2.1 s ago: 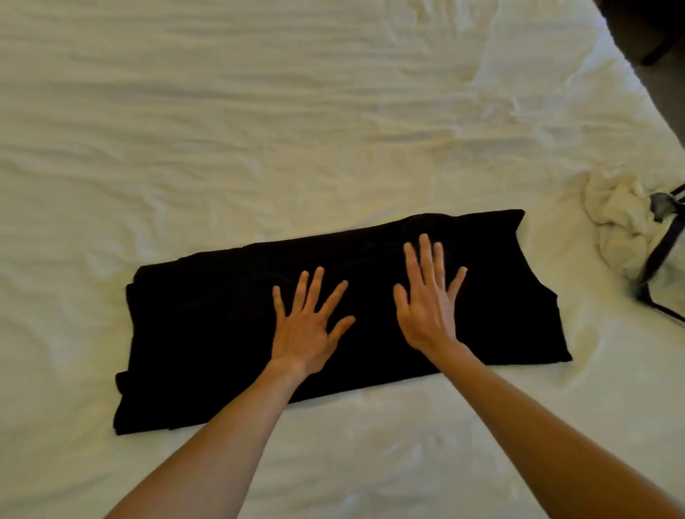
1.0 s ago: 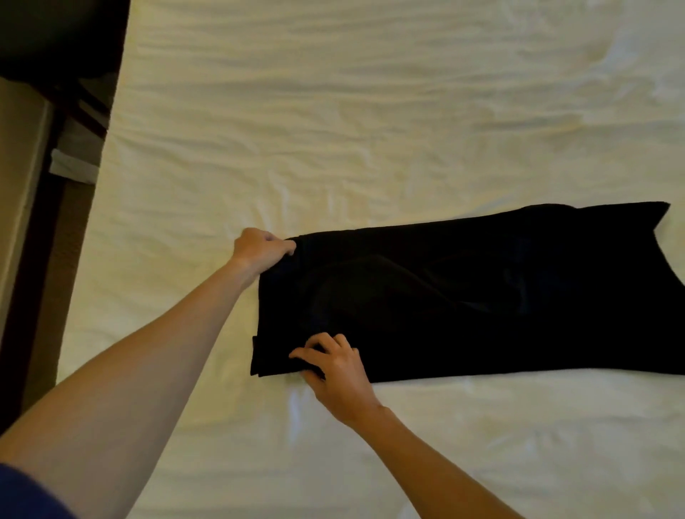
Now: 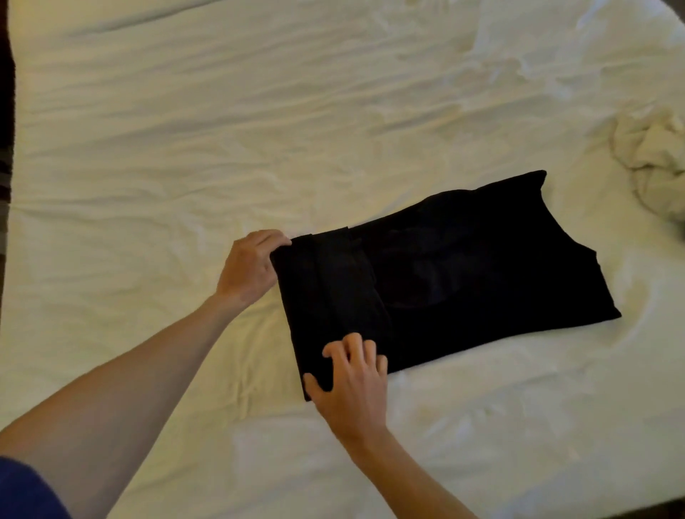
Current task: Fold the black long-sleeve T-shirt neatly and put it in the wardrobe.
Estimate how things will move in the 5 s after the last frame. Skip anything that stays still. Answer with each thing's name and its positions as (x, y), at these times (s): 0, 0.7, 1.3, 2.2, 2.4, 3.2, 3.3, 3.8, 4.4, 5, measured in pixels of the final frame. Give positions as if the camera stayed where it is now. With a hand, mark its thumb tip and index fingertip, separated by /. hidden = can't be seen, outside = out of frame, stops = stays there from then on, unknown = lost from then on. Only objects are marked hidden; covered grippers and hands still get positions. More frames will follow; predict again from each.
black long-sleeve T-shirt: (444, 278) (407, 293) (454, 286) (446, 291) (449, 297) (443, 306) (443, 306) (454, 314) (480, 308) (386, 374)
left hand: (259, 264)/(288, 242) (235, 288)/(253, 286) (448, 200)/(440, 200) (452, 217)/(428, 224) (424, 222)/(412, 237) (425, 306)/(405, 272) (418, 305)/(383, 275) (486, 268)/(524, 237) (495, 225)/(514, 217) (268, 391)/(283, 356)
right hand: (306, 376)/(329, 354) (290, 391)/(290, 369) (510, 344)/(503, 335) (508, 312)/(502, 320) (531, 263)/(519, 272) (474, 295)/(506, 265) (484, 296)/(525, 273) (505, 330)/(501, 330) (538, 305)/(555, 319) (324, 471)/(318, 427)

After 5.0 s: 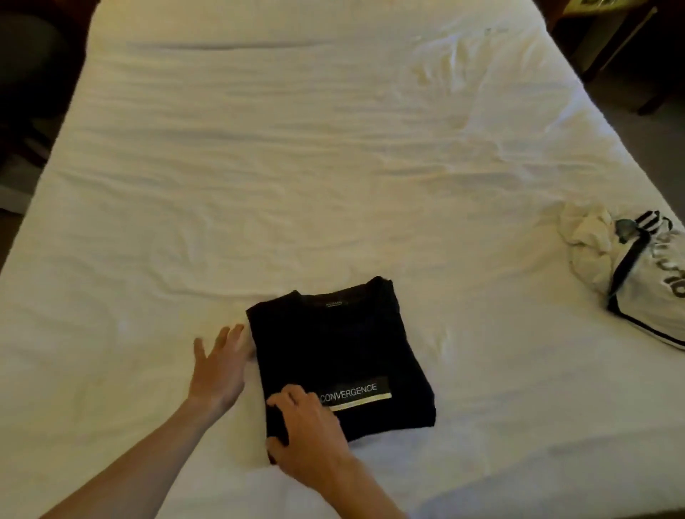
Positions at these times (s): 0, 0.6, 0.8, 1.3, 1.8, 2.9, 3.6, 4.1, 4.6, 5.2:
black long-sleeve T-shirt: (340, 362) (340, 365) (343, 365) (339, 365) (340, 364) (340, 363) (328, 288) hidden hidden hidden
left hand: (236, 365)/(255, 339) (262, 336)/(261, 342) (290, 340)/(269, 324) (360, 369)/(327, 342) (360, 370)/(326, 345) (293, 362)/(262, 360) (260, 261)/(243, 252) unknown
right hand: (271, 431)/(274, 396) (392, 304)/(386, 309) (400, 303)/(394, 303) (378, 313)/(371, 328) (394, 300)/(387, 313) (397, 323)/(411, 320) (391, 249)/(391, 260) unknown

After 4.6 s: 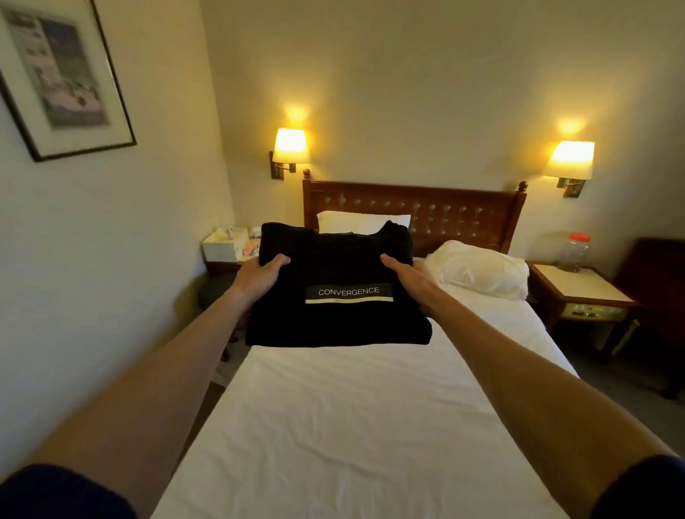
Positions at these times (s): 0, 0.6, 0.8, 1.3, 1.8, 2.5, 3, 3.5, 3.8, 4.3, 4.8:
black long-sleeve T-shirt: (339, 287) outside outside hidden hidden outside hidden hidden hidden hidden hidden
left hand: (288, 254)/(287, 265) outside unknown
right hand: (379, 256)/(384, 270) outside outside unknown

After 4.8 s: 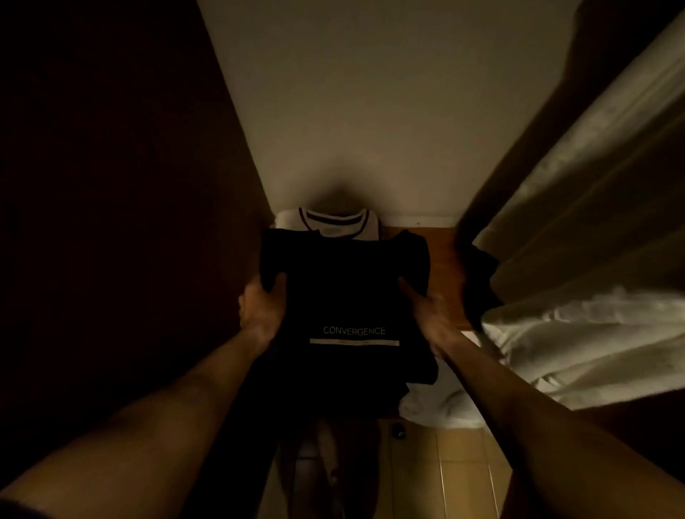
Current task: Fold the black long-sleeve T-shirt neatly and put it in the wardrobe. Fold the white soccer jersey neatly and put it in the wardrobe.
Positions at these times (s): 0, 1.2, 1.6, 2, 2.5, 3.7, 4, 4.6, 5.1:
black long-sleeve T-shirt: (346, 308) (331, 256) (331, 256) (331, 256) (331, 256) hidden hidden hidden hidden
left hand: (279, 273)/(275, 271) (323, 241)/(312, 222) (323, 250)/(317, 229) (313, 187)/(312, 193) unknown
right hand: (398, 283)/(394, 294) (333, 251)/(340, 229) (334, 261)/(339, 238) (356, 204)/(358, 182) unknown

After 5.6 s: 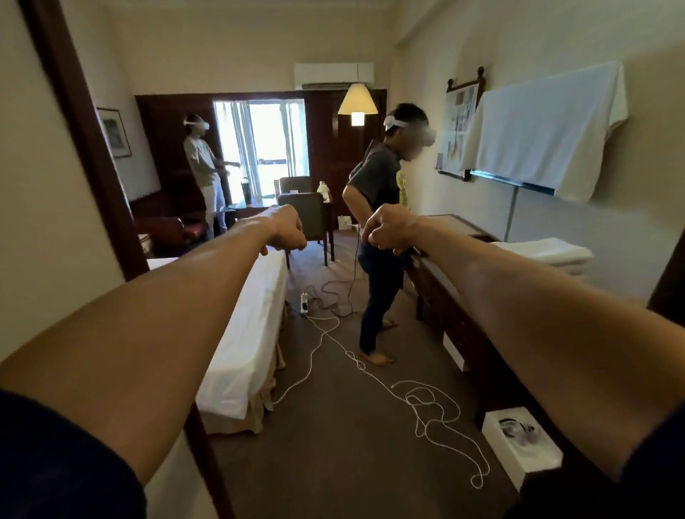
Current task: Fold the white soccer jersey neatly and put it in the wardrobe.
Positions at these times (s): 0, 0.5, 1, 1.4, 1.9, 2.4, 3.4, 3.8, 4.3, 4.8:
white soccer jersey: (242, 257) (242, 257) (242, 257) (242, 257) (242, 257) (242, 257) (239, 259) (237, 250) (216, 205) (187, 185)
left hand: (303, 243)/(301, 243) (303, 205)/(301, 206) (303, 186)/(296, 188) (289, 177)/(284, 179) (275, 180)/(272, 182) (251, 195)/(249, 196) (240, 263)/(241, 263) (232, 250)/(234, 250) (199, 184)/(199, 185) (183, 172)/(172, 165)
right hand: (370, 238)/(360, 240) (341, 198)/(337, 202) (321, 185)/(317, 189) (306, 173)/(304, 176) (290, 176)/(289, 178) (265, 192)/(263, 195) (253, 262)/(250, 261) (245, 246)/(244, 246) (208, 187)/(207, 187) (174, 144)/(173, 146)

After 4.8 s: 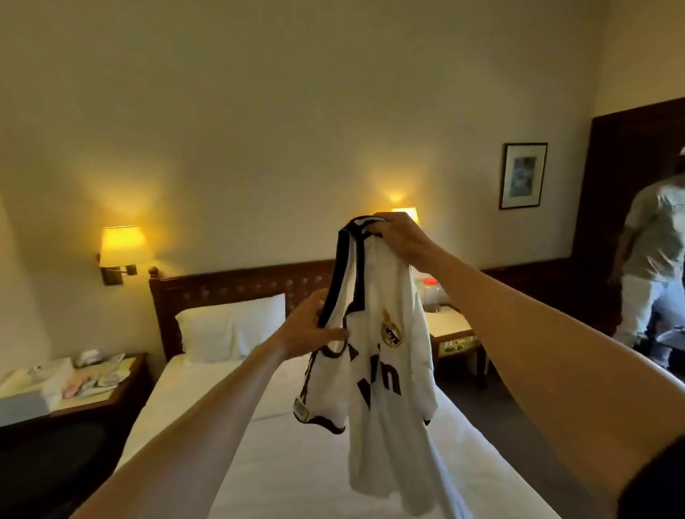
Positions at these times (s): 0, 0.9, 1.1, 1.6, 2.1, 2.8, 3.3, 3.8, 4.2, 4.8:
white soccer jersey: (377, 364) (283, 376) (303, 367) (294, 371) (300, 387) (235, 438) (174, 495) outside outside outside
left hand: (351, 329)/(341, 293) (188, 242)/(184, 245) (184, 217)/(181, 231) (180, 220)/(179, 225) (186, 228)/(184, 234) (112, 302)/(117, 302) (241, 363)/(242, 368) outside outside outside
right hand: (369, 229)/(360, 235) (332, 220)/(340, 234) (346, 195)/(355, 217) (363, 201)/(361, 218) (356, 212)/(357, 229) (288, 277)/(292, 292) (291, 336)/(279, 339) outside/(392, 501) outside outside

